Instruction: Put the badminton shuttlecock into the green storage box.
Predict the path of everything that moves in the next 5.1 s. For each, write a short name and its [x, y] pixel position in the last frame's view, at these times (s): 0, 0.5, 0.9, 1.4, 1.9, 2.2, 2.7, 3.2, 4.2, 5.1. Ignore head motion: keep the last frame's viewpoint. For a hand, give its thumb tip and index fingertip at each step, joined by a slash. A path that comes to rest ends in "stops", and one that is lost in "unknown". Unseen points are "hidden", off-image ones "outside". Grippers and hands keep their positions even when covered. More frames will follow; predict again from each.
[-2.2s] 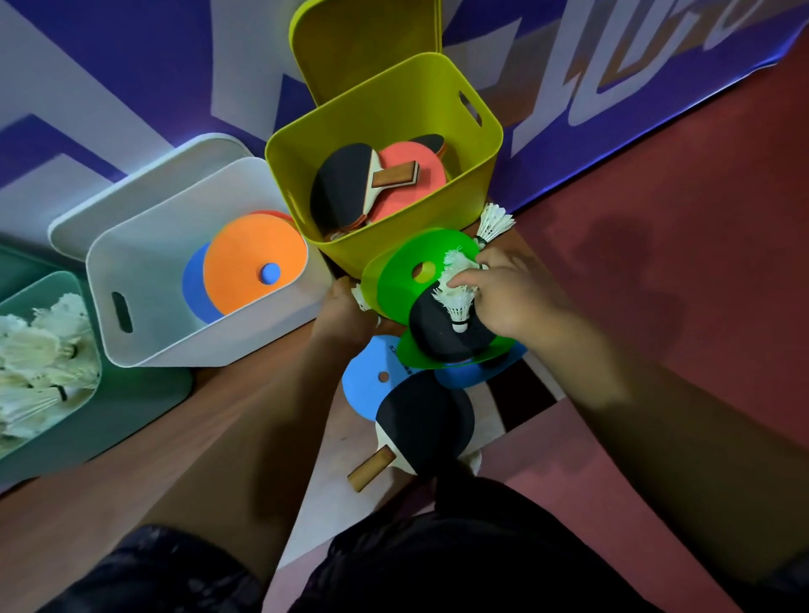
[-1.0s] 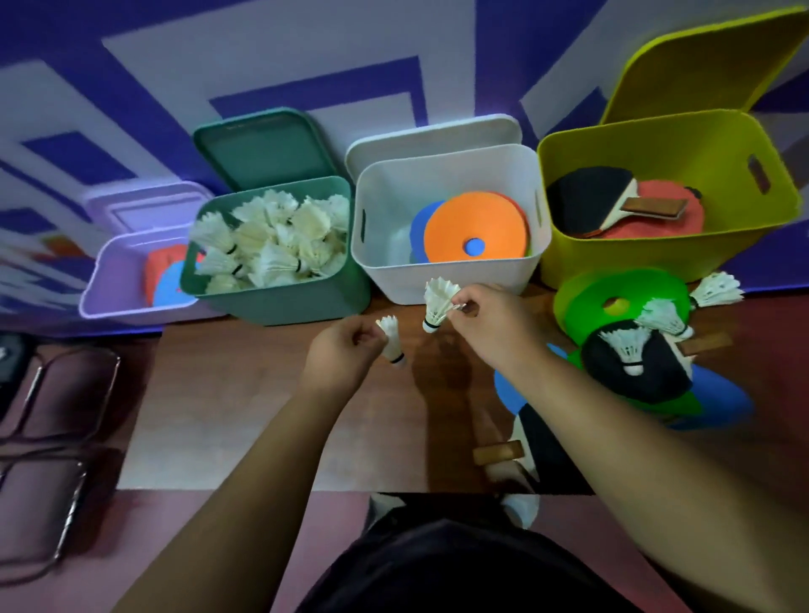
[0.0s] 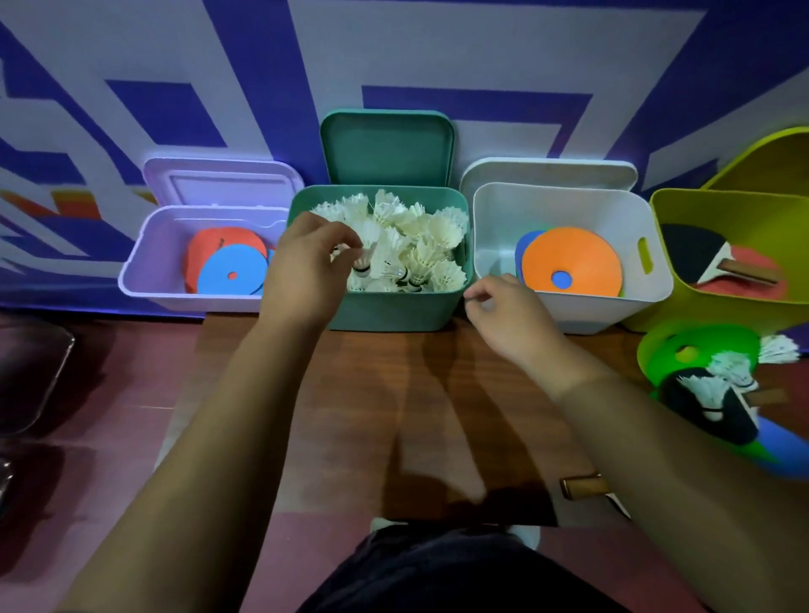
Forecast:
white shuttlecock: [708, 394] [708, 394] [708, 394] [708, 394] [708, 394] [704, 402] [663, 386] [567, 346] [403, 255] hidden
white shuttlecock: [733, 370] [733, 370] [733, 370] [733, 370] [733, 370] [733, 372] [702, 364] [579, 330] hidden hidden
left hand: [354, 254]/[355, 250] [366, 302]/[379, 289] [481, 333]/[492, 335] [655, 386]/[664, 394] [730, 390]/[713, 360] [720, 395]/[709, 393] [674, 384]/[667, 385] [573, 346]/[567, 355] [386, 251]/[389, 261] [468, 270]/[474, 277]
right hand: [472, 301]/[465, 296] [481, 317]/[471, 314] [553, 335]/[544, 335] [732, 396]/[716, 397] outside/[807, 422] [808, 409]/[790, 391] [757, 381]/[745, 375] [634, 338]/[629, 342] [465, 276]/[451, 268] [536, 282]/[521, 277]

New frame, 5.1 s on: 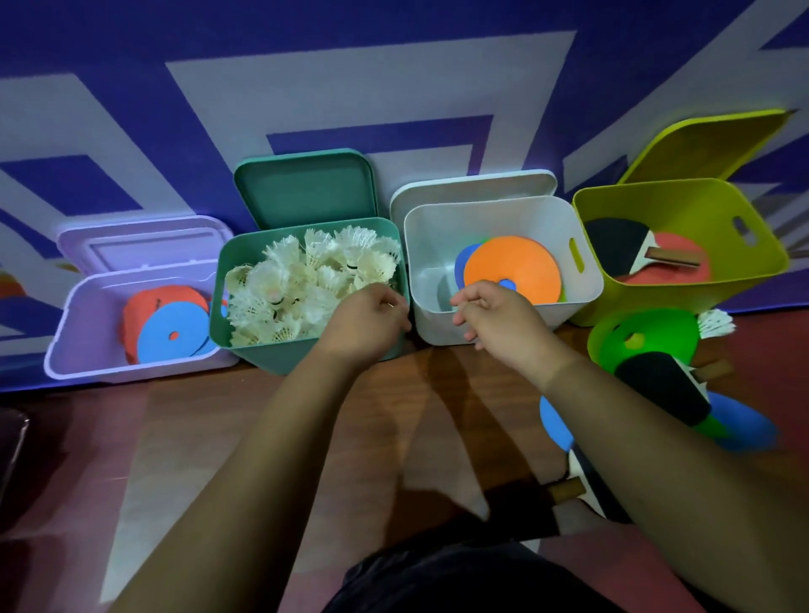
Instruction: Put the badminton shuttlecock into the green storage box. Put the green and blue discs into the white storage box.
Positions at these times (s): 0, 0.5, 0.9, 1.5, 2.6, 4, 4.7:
green cone disc: [640, 339] [640, 339] [640, 339] [644, 340] [659, 307] [552, 276] [552, 276]
yellow cone disc: [597, 337] [597, 337] [597, 337] [605, 329] [629, 289] hidden hidden
left hand: [399, 305]/[406, 311] [587, 341]/[584, 350] [670, 353]/[662, 362] [622, 336]/[611, 332] [643, 284]/[633, 298] [516, 337]/[520, 343] [630, 376]/[625, 382]
right hand: [469, 306]/[454, 303] [647, 349]/[635, 350] [753, 377]/[740, 368] [712, 339]/[706, 323] [732, 276]/[733, 275] [631, 297]/[614, 300] [763, 376]/[742, 371]

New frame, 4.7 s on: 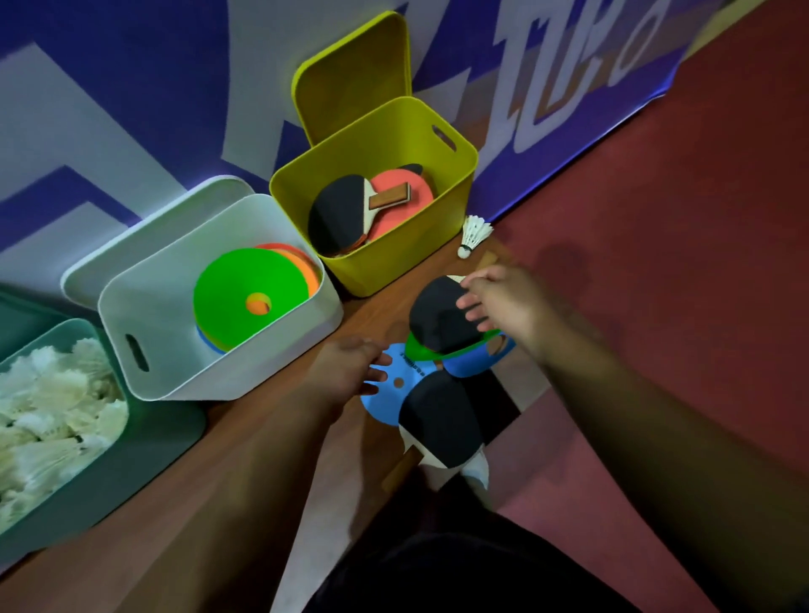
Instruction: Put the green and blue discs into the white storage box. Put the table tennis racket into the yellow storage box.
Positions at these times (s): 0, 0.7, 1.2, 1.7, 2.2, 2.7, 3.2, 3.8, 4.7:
green cone disc: [430, 353] [476, 340] [455, 331] [359, 310] [176, 341] [129, 266] [250, 293] stops
blue cone disc: [478, 358] [506, 334] [529, 312] [431, 282] [255, 267] [216, 333] stops
black table tennis racket: [445, 312] [445, 312] [445, 312] [445, 312] [445, 312] [445, 312] [445, 312] [445, 319] [456, 324]
left hand: [380, 345]/[386, 349] [454, 367]/[448, 348] [449, 318]/[444, 328] [332, 304]/[330, 341] [92, 363]/[126, 399] [88, 341]/[86, 305] [266, 371]/[281, 344] [418, 441]/[405, 438] [425, 409]/[418, 409]
right hand: [477, 284]/[462, 287] [526, 323]/[539, 320] [546, 289]/[548, 302] [466, 233]/[463, 237] [301, 213]/[293, 219] [304, 297]/[304, 309] [385, 301]/[383, 310] [461, 319]/[467, 303] [471, 316]/[473, 289]

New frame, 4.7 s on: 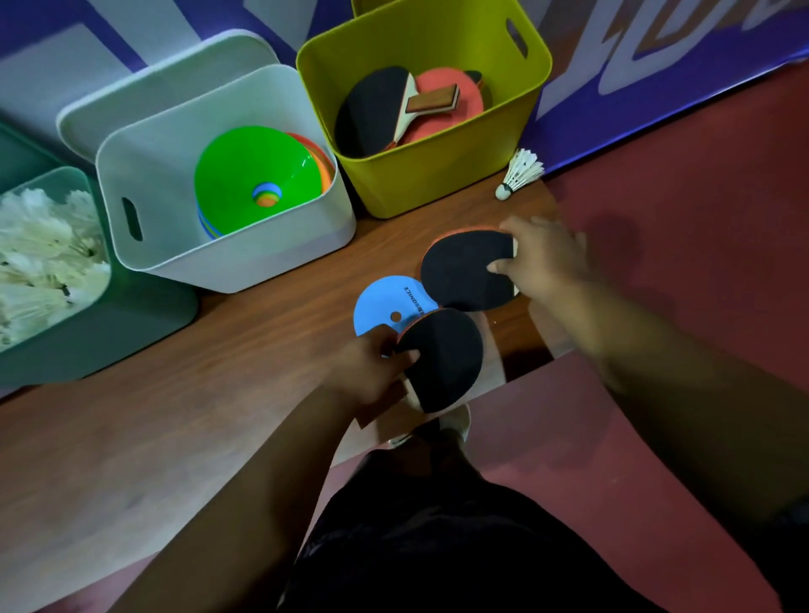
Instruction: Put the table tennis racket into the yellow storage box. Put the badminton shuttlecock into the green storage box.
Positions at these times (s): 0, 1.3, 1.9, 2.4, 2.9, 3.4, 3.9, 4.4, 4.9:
white shuttlecock: [520, 173] [520, 173] [520, 173] [520, 173] [520, 173] [520, 173] [520, 173] [516, 172] [405, 228]
black table tennis racket: [436, 360] [390, 120] [432, 59] [411, 105] stops
black table tennis racket: [471, 269] [545, 73] [591, 85] [485, 73] [470, 101] stops
flat light-blue disc: [394, 316] [394, 316] [394, 316] [394, 316] [394, 316] [394, 316] [408, 315] [403, 325] [360, 331]
left hand: [413, 348]/[406, 346] [318, 72]/[335, 126] outside/[401, 9] [386, 83]/[394, 77] [325, 166]/[344, 158] [386, 256]/[387, 248] [406, 310]/[375, 273] [398, 310]/[375, 281] [344, 316]/[337, 321]
right hand: [490, 263]/[500, 233] [578, 45]/[591, 47] [679, 36]/[681, 40] outside/[559, 13] [441, 110]/[431, 125] [481, 157]/[473, 166] [512, 201]/[505, 206] [520, 179]/[526, 167] [415, 225]/[417, 228]

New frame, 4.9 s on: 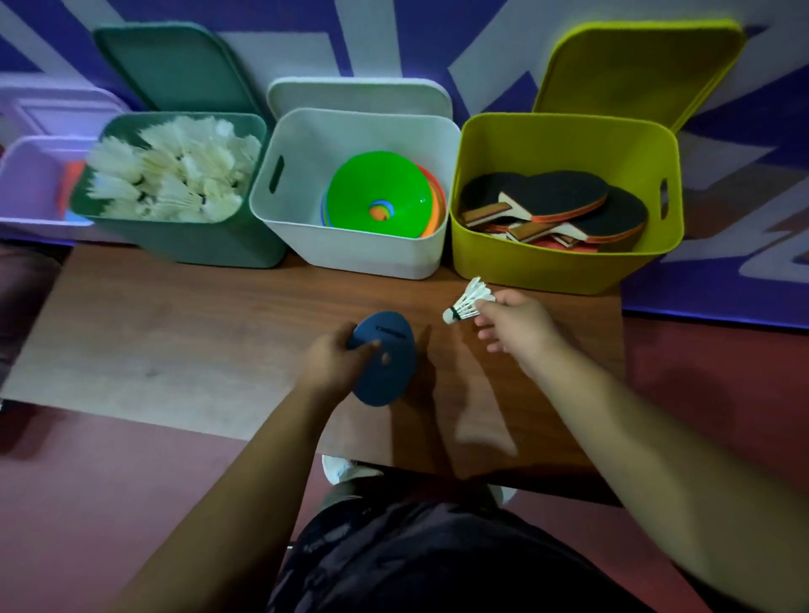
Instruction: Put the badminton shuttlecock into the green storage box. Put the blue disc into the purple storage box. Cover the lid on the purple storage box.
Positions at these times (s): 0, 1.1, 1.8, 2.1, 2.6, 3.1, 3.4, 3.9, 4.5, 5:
flat light-blue disc: [384, 358] [162, 295] [146, 246] [142, 236] [59, 182] [59, 182] [59, 182] [59, 182] [59, 182] hidden
purple box lid: [61, 107] [61, 107] [61, 107] [61, 107] [61, 107] [61, 107] [61, 107] [52, 108] [10, 133] [43, 168]
left hand: [378, 340]/[370, 340] [65, 282]/[73, 281] [30, 220]/[39, 215] [32, 220]/[39, 219] outside outside outside outside outside outside
right hand: [480, 302]/[479, 306] [172, 212]/[165, 217] [117, 207]/[131, 223] [83, 195]/[75, 192] outside outside [12, 142]/[17, 147] [27, 76]/[25, 84] outside [18, 193]/[19, 216]

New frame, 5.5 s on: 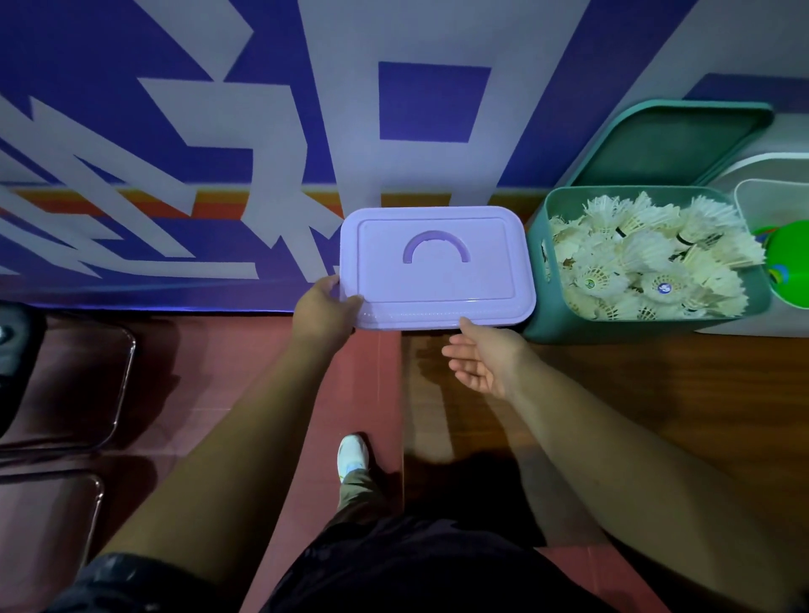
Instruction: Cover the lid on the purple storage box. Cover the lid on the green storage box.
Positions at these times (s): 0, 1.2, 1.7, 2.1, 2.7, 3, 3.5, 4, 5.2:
green box lid: [667, 145] [665, 148] [700, 130] [678, 200] [631, 239] [629, 237] [618, 252] stops
left hand: [357, 298]/[341, 282] [590, 305]/[556, 285] [599, 234]/[578, 245] [615, 232]/[600, 225] [591, 282]/[565, 271] [583, 259]/[562, 276] [571, 277]/[542, 292] [579, 277]/[549, 264] [607, 276]/[591, 172]
right hand: [461, 320]/[449, 344] [710, 137]/[693, 112] outside outside [761, 260]/[765, 236] [758, 250]/[764, 240] [744, 253]/[759, 246] [740, 259]/[759, 250] [705, 240]/[731, 207]

